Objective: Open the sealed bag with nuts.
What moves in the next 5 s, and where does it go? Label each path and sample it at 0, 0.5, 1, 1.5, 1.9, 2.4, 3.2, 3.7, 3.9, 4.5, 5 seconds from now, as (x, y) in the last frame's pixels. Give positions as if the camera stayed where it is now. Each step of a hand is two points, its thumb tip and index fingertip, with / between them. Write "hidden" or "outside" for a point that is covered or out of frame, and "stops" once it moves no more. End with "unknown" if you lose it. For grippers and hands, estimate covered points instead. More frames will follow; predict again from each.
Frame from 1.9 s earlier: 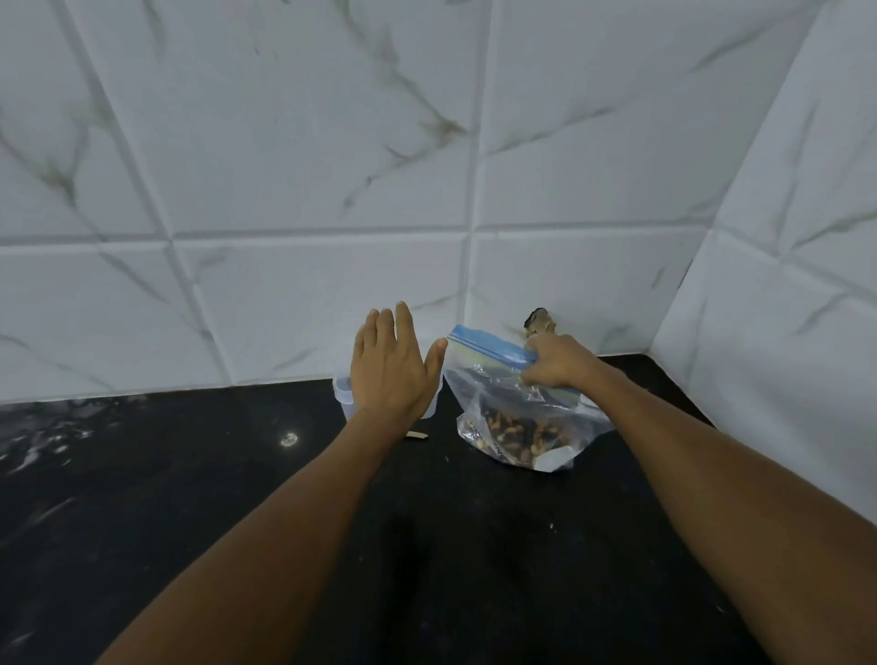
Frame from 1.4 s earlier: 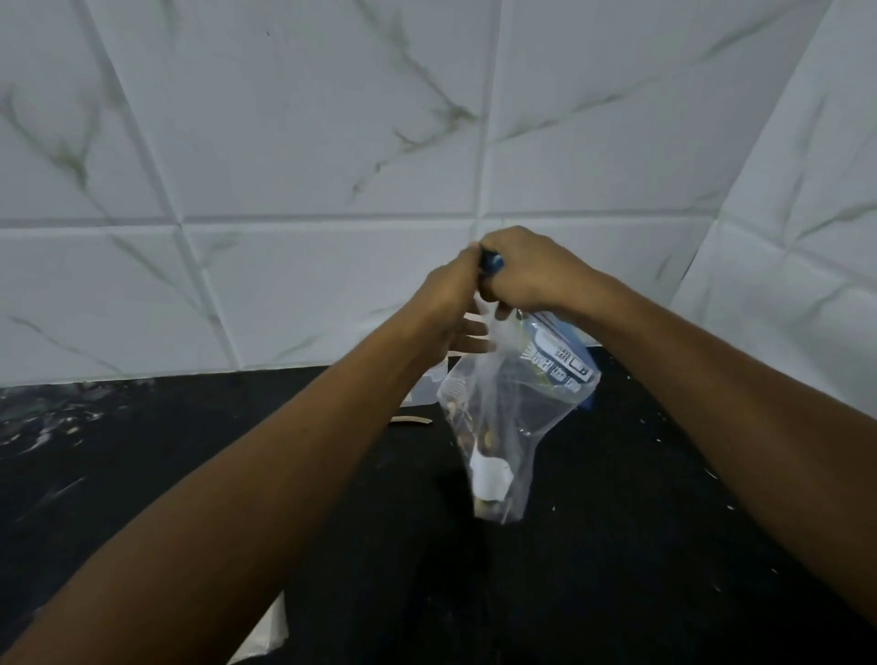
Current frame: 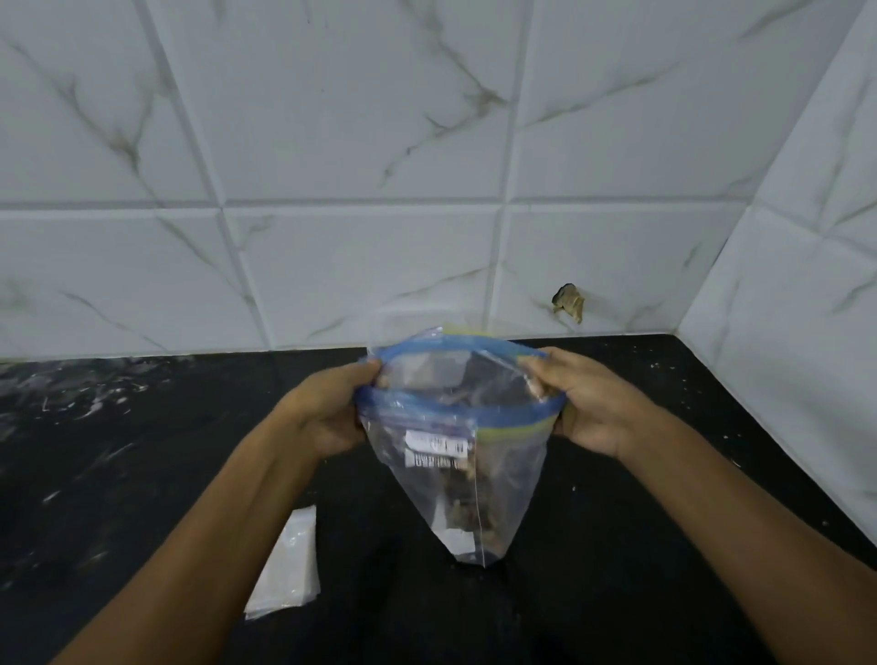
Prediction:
large blue-zip bag of nuts: (462, 441) (464, 490) (479, 500) (469, 471) (462, 493) (455, 475) (461, 473) (461, 473) (453, 480) (465, 487) (476, 488)
left hand: (384, 366)/(397, 375) (408, 376)/(424, 397) (444, 427)/(391, 462) (395, 431)/(414, 420) (412, 441)/(420, 447) (432, 400)/(411, 375) (396, 411)/(418, 413) (418, 437)/(371, 428) (393, 453)/(383, 457) (388, 443)/(399, 438) (409, 434)/(414, 455)
right hand: (519, 364)/(514, 369) (516, 386)/(506, 397) (511, 399)/(511, 413) (559, 371)/(570, 391) (537, 411)/(542, 400) (499, 392)/(490, 411) (490, 394)/(502, 410) (481, 403)/(483, 429) (473, 405)/(468, 418) (506, 399)/(500, 413) (508, 396)/(499, 413)

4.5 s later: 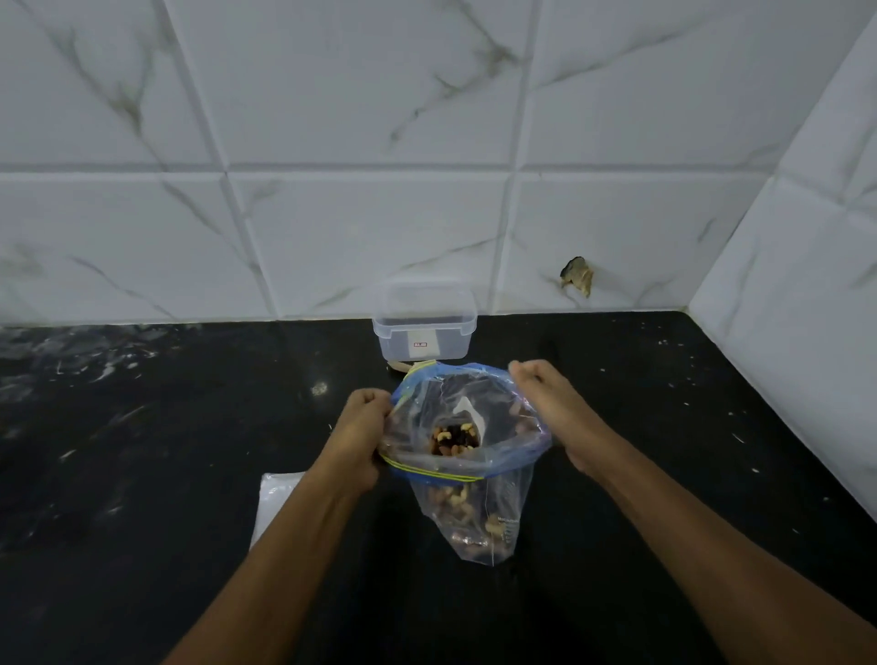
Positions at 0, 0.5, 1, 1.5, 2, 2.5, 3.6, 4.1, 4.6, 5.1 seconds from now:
large blue-zip bag of nuts: (467, 452) (478, 454) (468, 453) (469, 458) (475, 447) (486, 466) (476, 479) (475, 454) (498, 482) (490, 477)
left hand: (392, 409)/(402, 404) (413, 400)/(417, 421) (386, 389)/(376, 398) (470, 416)/(466, 453) (410, 418)/(426, 420) (444, 436)/(425, 410) (470, 448)/(450, 477) (406, 435)/(422, 429) (495, 459)/(493, 452) (465, 470)/(456, 471)
right hand: (510, 368)/(504, 382) (512, 366)/(502, 382) (513, 392)/(515, 415) (469, 384)/(471, 411) (532, 417)/(519, 420) (510, 405)/(500, 421) (476, 437)/(478, 449) (541, 425)/(527, 430) (479, 424)/(496, 393) (546, 445)/(540, 431)

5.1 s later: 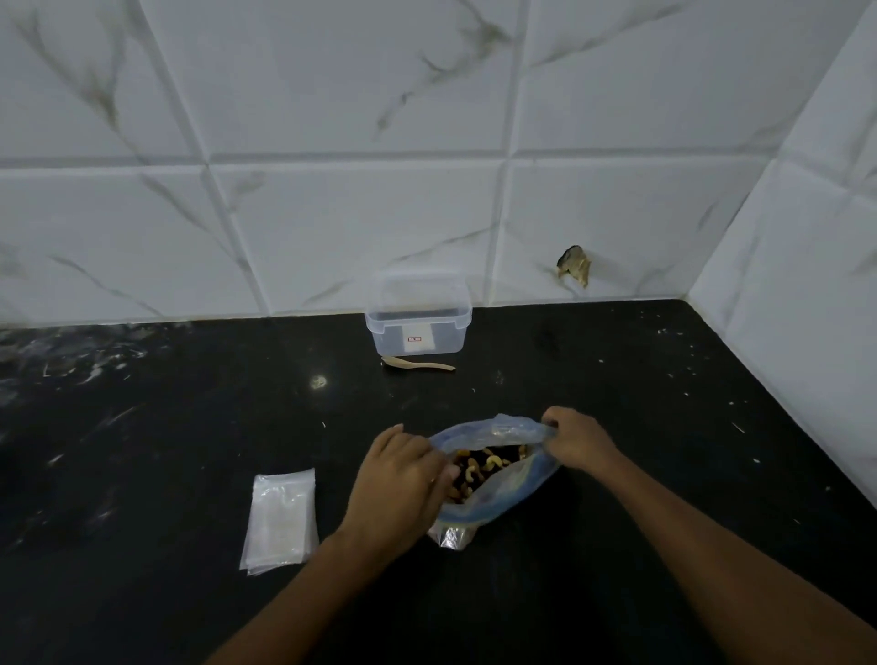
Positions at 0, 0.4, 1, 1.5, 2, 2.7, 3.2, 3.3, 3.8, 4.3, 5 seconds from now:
large blue-zip bag of nuts: (486, 474) (473, 482) (474, 469) (469, 471) (471, 475) (469, 479) (484, 493) (487, 496) (478, 475) (479, 479) (483, 486)
left hand: (460, 469)/(451, 469) (438, 477)/(403, 452) (399, 440)/(390, 429) (443, 474)/(443, 484) (411, 458)/(417, 456) (432, 398)/(441, 425) (457, 488)/(425, 506) (450, 506)/(434, 520) (417, 442)/(410, 427) (441, 465)/(439, 469) (445, 490)/(451, 467)
right hand: (543, 439)/(538, 425) (497, 446)/(497, 440) (518, 442)/(513, 450) (479, 424)/(484, 443) (517, 445)/(517, 448) (505, 399)/(494, 409) (485, 420)/(482, 398) (486, 425)/(478, 431) (524, 434)/(521, 440) (486, 474)/(487, 451) (501, 493)/(483, 454)

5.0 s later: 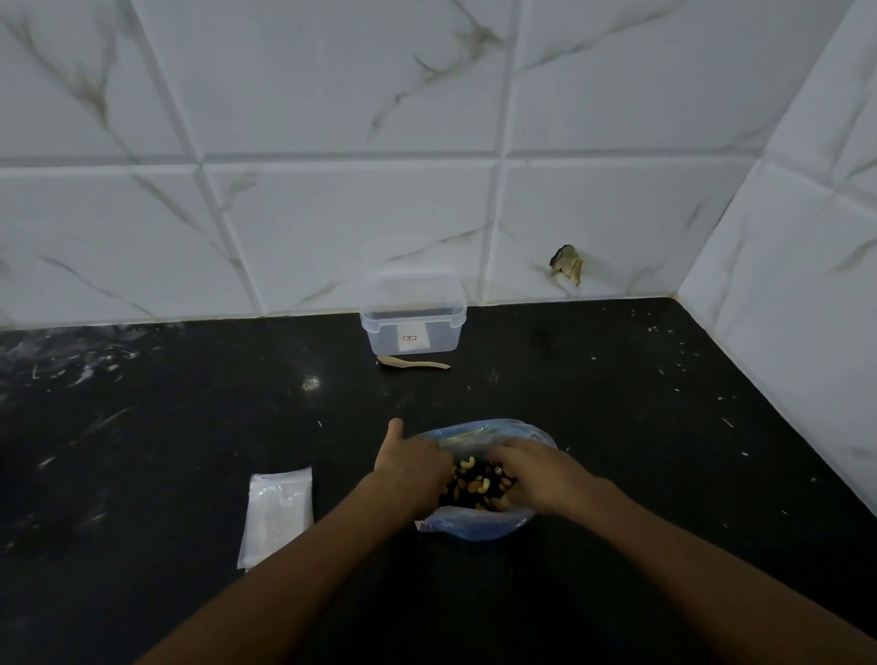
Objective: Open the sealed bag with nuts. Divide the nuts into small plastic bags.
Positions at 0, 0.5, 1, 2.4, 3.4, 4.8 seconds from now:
small clear zip bag: hidden hidden hidden (277, 511) (420, 427) (406, 403)
left hand: (442, 487)/(447, 464) (367, 429)/(377, 425) (241, 474)/(252, 470) (252, 502)/(266, 504) (402, 416)/(395, 425) (440, 426)/(413, 365)
right hand: (497, 489)/(479, 451) (465, 445)/(466, 455) (338, 449)/(335, 452) (287, 480)/(289, 478) (437, 401)/(439, 401) (412, 377)/(417, 380)

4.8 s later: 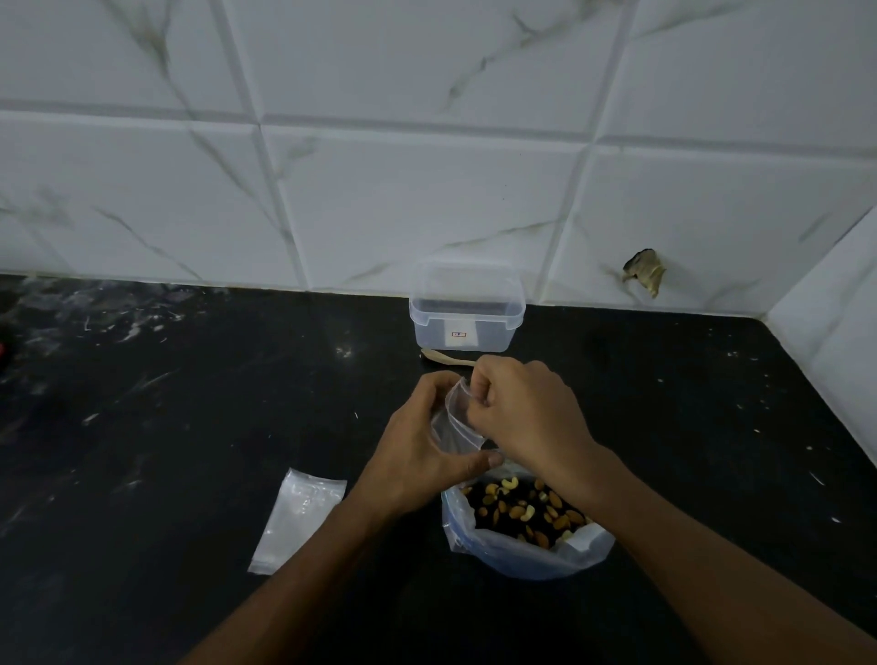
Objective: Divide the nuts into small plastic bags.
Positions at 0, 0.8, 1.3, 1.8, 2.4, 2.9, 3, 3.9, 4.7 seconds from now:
small clear zip bag: (459, 422) (428, 398) (433, 399) (450, 442) (470, 497) (472, 499) (473, 499) (477, 463) (509, 444)
small wooden spoon: (452, 361) (455, 359) (460, 365) (533, 420) (571, 506) (553, 501) (542, 498) (564, 472) (527, 447)
left hand: (496, 455)/(472, 381) (473, 430)/(433, 361) (467, 427)/(438, 362) (485, 482)/(459, 403) (498, 537)/(481, 461) (501, 539)/(485, 462) (504, 538)/(485, 462) (510, 499)/(482, 431) (539, 474)/(509, 411)
right hand: (468, 393)/(473, 397) (475, 365)/(476, 364) (480, 363)/(482, 369) (566, 415)/(550, 416) (585, 494)/(576, 502) (577, 483)/(568, 484) (564, 485)/(555, 488) (609, 463)/(588, 465) (540, 465)/(532, 441)

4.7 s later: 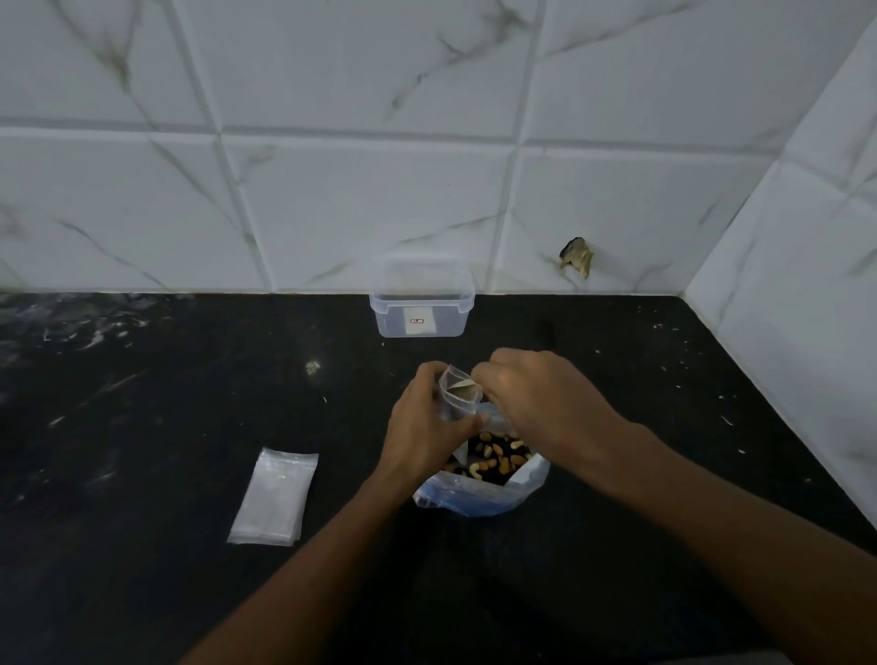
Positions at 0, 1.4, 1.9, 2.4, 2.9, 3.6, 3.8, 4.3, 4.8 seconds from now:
small clear zip bag: (459, 396) (431, 411) (430, 402) (462, 396) (441, 397) (434, 411) (426, 409) (443, 397) (459, 400)
small wooden spoon: (469, 385) (472, 452) (506, 424) (493, 373) (502, 350) (480, 458) (489, 451) (527, 386) (485, 385)
left hand: (485, 419)/(457, 368) (459, 433)/(440, 394) (459, 425)/(436, 380) (490, 419)/(465, 376) (469, 415)/(445, 377) (460, 433)/(442, 396) (452, 430)/(436, 393) (468, 417)/(444, 376) (487, 418)/(462, 382)
right hand: (481, 402)/(474, 384) (487, 437)/(477, 444) (536, 412)/(522, 417) (509, 350)/(499, 360) (524, 331)/(512, 337) (496, 443)/(486, 449) (509, 438)/(499, 441) (563, 374)/(549, 380) (490, 382)/(489, 379)

